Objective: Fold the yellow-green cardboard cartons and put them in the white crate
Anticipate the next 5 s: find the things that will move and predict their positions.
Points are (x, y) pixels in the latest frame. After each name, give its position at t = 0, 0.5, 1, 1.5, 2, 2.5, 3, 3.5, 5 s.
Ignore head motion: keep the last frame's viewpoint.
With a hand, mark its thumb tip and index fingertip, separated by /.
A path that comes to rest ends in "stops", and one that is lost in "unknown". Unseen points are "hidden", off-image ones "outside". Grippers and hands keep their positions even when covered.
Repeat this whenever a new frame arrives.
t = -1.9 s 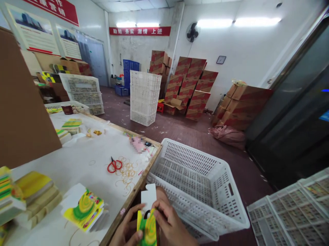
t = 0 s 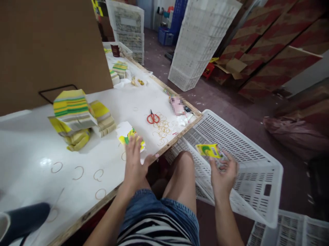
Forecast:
yellow-green cardboard carton: (209, 150) (194, 142) (194, 142) (194, 142) (194, 142) (194, 142) (194, 142) (194, 142) hidden
yellow-green cardboard carton: (130, 137) (145, 146) (166, 174) (165, 182) (167, 179) (174, 176) (176, 196) (175, 196) hidden
yellow-green cardboard carton: hidden hidden (134, 141) (134, 141) (134, 141) (134, 141) (134, 141) (134, 141) (148, 146)
left hand: (151, 156)/(146, 142) (146, 165)/(153, 159) (159, 173)/(172, 172) (166, 181)/(174, 171) (170, 181)/(174, 173) (172, 180)/(166, 164) (175, 199)/(176, 176) (175, 194)/(174, 172) (149, 164)/(154, 161)
right hand: (207, 159)/(214, 153) (168, 156)/(162, 156) (172, 170)/(174, 168) (169, 179)/(168, 166) (175, 179)/(177, 165) (179, 176)/(179, 173) (183, 184)/(178, 182) (188, 175)/(185, 168) (179, 165)/(171, 165)

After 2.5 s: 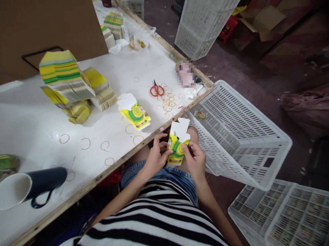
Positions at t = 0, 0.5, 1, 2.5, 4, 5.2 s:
yellow-green cardboard carton: (178, 146) (179, 163) (178, 162) hidden hidden hidden
yellow-green cardboard carton: (135, 113) (135, 113) (135, 113) (149, 117) (176, 148) (177, 152)
left hand: (175, 150)/(169, 136) (178, 166)/(179, 147) (178, 162)/(177, 143) (152, 135)/(157, 132) (172, 153)/(181, 141) (174, 157)/(181, 147)
right hand: (182, 146)/(182, 144) (186, 153)/(181, 152) (192, 146)/(189, 139) (182, 136)/(175, 136) (175, 153)/(181, 137) (178, 152)/(177, 147)

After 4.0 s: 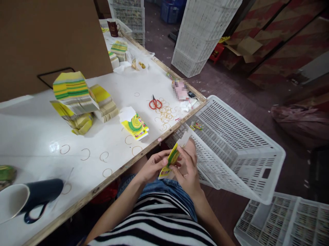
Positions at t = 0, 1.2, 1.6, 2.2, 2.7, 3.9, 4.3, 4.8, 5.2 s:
yellow-green cardboard carton: (173, 157) (172, 161) (172, 163) (170, 155) (175, 157) (174, 171) (224, 129) (207, 134) (207, 134)
yellow-green cardboard carton: (134, 124) (134, 124) (134, 124) (134, 124) (134, 124) (134, 124) (134, 124) (155, 133) (168, 157)
left hand: (169, 162)/(178, 151) (171, 167)/(178, 157) (170, 164)/(175, 156) (173, 157)/(170, 156) (175, 162)/(171, 145) (180, 167)/(177, 154) (151, 140)/(142, 125) (148, 148)/(153, 145) (165, 159)/(170, 148)
right hand: (173, 163)/(177, 147) (176, 162)/(174, 157) (177, 162)/(180, 150) (176, 159)/(176, 166) (183, 159)/(183, 148) (181, 160)/(180, 155) (210, 150)/(213, 147) (182, 148)/(172, 148) (175, 159)/(177, 158)

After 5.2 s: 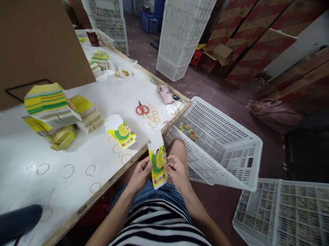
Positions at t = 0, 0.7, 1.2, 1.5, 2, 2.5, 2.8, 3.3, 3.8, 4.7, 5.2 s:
yellow-green cardboard carton: (158, 162) (161, 176) (160, 175) (160, 176) (165, 168) (168, 179) (164, 173) (162, 172) (211, 119) hidden hidden
yellow-green cardboard carton: (121, 132) (121, 132) (121, 132) (121, 132) (121, 132) (121, 132) (121, 132) (121, 132) (121, 132) (127, 134) (153, 161)
left hand: (154, 165)/(159, 153) (161, 176)/(167, 165) (161, 173)/(169, 168) (164, 176)/(169, 169) (166, 168)/(162, 158) (166, 176)/(164, 162) (164, 170)/(163, 158) (162, 168)/(161, 155) (134, 145)/(125, 134) (129, 152)/(134, 146) (148, 164)/(153, 150)
right hand: (165, 164)/(167, 162) (169, 166)/(168, 164) (165, 171)/(163, 168) (164, 174)/(164, 171) (171, 165)/(170, 165) (172, 164)/(170, 170) (175, 157)/(170, 153) (163, 164)/(163, 157) (186, 144)/(188, 141) (157, 152)/(150, 155) (159, 162)/(161, 160)

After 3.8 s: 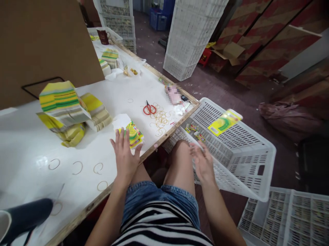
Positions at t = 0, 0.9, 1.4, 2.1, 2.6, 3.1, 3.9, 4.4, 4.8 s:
yellow-green cardboard carton: (130, 133) (135, 134) (161, 163) (162, 162) (167, 167) (171, 177) (171, 176) (206, 142) hidden
yellow-green cardboard carton: hidden hidden (130, 132) (130, 132) (130, 132) (130, 132) (130, 132) (131, 132) (177, 150)
left hand: (142, 145)/(134, 133) (137, 152)/(142, 146) (156, 166)/(161, 152) (162, 163)/(164, 159) (165, 172)/(162, 154) (169, 177)/(169, 158) (172, 174)/(171, 158) (135, 147)/(138, 140) (164, 177)/(171, 167)
right hand: (196, 147)/(197, 143) (166, 154)/(158, 157) (167, 164)/(169, 162) (166, 166)/(166, 171) (171, 167)/(171, 154) (179, 160)/(174, 155) (175, 162)/(172, 157) (181, 156)/(178, 154) (173, 158)/(169, 154)

